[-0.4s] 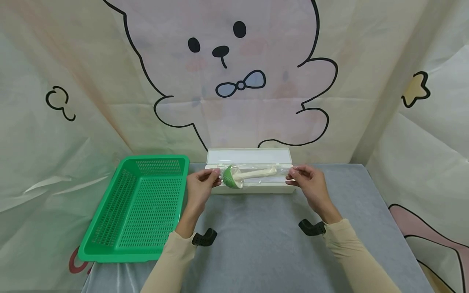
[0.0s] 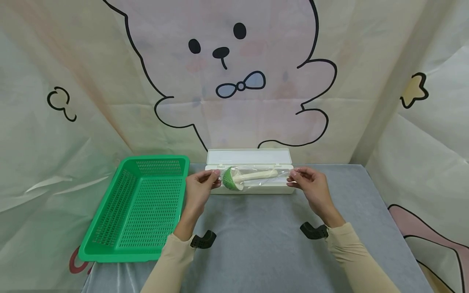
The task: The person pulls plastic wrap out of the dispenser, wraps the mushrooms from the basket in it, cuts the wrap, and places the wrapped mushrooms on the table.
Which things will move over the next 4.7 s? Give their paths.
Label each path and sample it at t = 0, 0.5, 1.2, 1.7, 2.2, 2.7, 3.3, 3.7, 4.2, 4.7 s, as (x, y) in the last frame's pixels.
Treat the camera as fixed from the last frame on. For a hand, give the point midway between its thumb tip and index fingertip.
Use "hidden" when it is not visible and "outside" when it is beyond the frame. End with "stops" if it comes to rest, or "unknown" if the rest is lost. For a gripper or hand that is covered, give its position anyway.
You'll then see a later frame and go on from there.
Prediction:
green-capped mushroom with white stem: (245, 177) (246, 182) (249, 207) (251, 208) (249, 205) (249, 202) (248, 199) stops
clear plastic wrap sheet: (255, 179) (255, 183) (256, 204) (256, 203) (254, 200) (255, 200) (252, 198) stops
left hand: (221, 172) (222, 179) (229, 201) (235, 204) (240, 205) (238, 202) (239, 201) (241, 201) (242, 202) (233, 197)
right hand: (295, 173) (295, 179) (289, 205) (280, 206) (280, 203) (278, 203) (270, 206) (271, 204) (270, 202) (274, 205)

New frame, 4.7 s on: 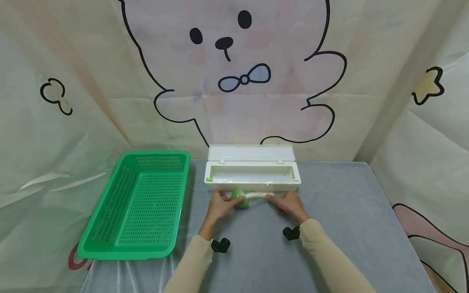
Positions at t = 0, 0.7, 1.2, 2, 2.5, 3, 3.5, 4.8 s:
small green slide cutter: (210, 179) (210, 179) (210, 179) (222, 179) (223, 179) (223, 179) (223, 179) (230, 179)
left hand: (235, 194) (220, 174) (219, 177) (225, 181) stops
right hand: (277, 203) (292, 175) (298, 173) (298, 174) (298, 174) (267, 175) (233, 178) (231, 178)

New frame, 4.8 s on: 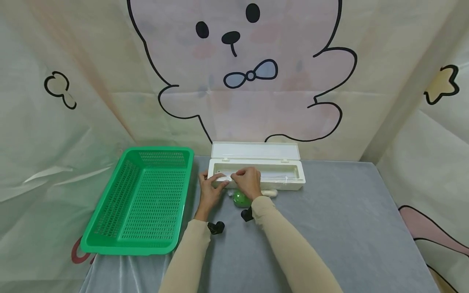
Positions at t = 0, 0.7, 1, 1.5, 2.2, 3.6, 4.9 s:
green-capped mushroom with white stem: (246, 199) (246, 199) (246, 199) (246, 199) (246, 199) (246, 199) (260, 203)
clear plastic wrap sheet: (245, 197) (245, 197) (245, 197) (245, 197) (245, 197) (245, 197) (267, 205)
small green slide cutter: (234, 177) (245, 177) (249, 177) (258, 178) (278, 178) hidden (303, 178)
left hand: (229, 180) (230, 180) (230, 180) (229, 179) (229, 180) (230, 179) (246, 202)
right hand: (235, 176) (242, 179) (251, 179) (261, 179) (281, 179) (302, 174) (278, 201)

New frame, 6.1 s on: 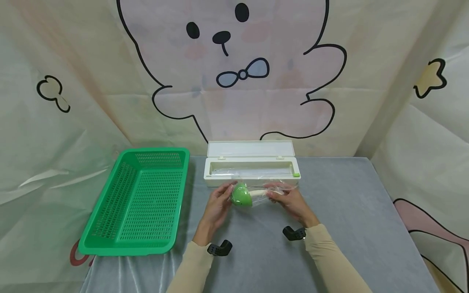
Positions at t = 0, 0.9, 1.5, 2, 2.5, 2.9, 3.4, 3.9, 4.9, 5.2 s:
left hand: (238, 185) (240, 179) (238, 176) (237, 175) (238, 177) (242, 177) (240, 181) (246, 181) (185, 180) (185, 183)
right hand: (270, 192) (264, 186) (258, 191) (256, 192) (254, 194) (257, 194) (258, 197) (257, 198) (266, 201) (268, 203)

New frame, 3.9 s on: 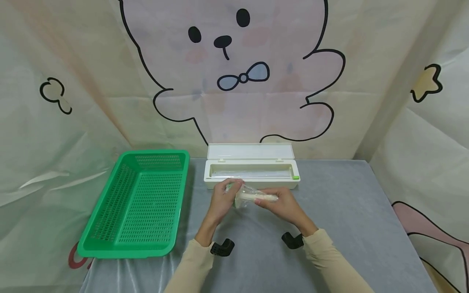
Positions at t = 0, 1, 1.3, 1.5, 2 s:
green-capped mushroom with white stem: (248, 195) (256, 197) (258, 200) (259, 205) (251, 215)
clear plastic wrap sheet: (248, 195) (256, 197) (258, 200) (258, 205) (250, 215)
left hand: (246, 183) (185, 182) stops
right hand: (257, 200) (266, 203) (268, 205) (269, 210) (260, 220)

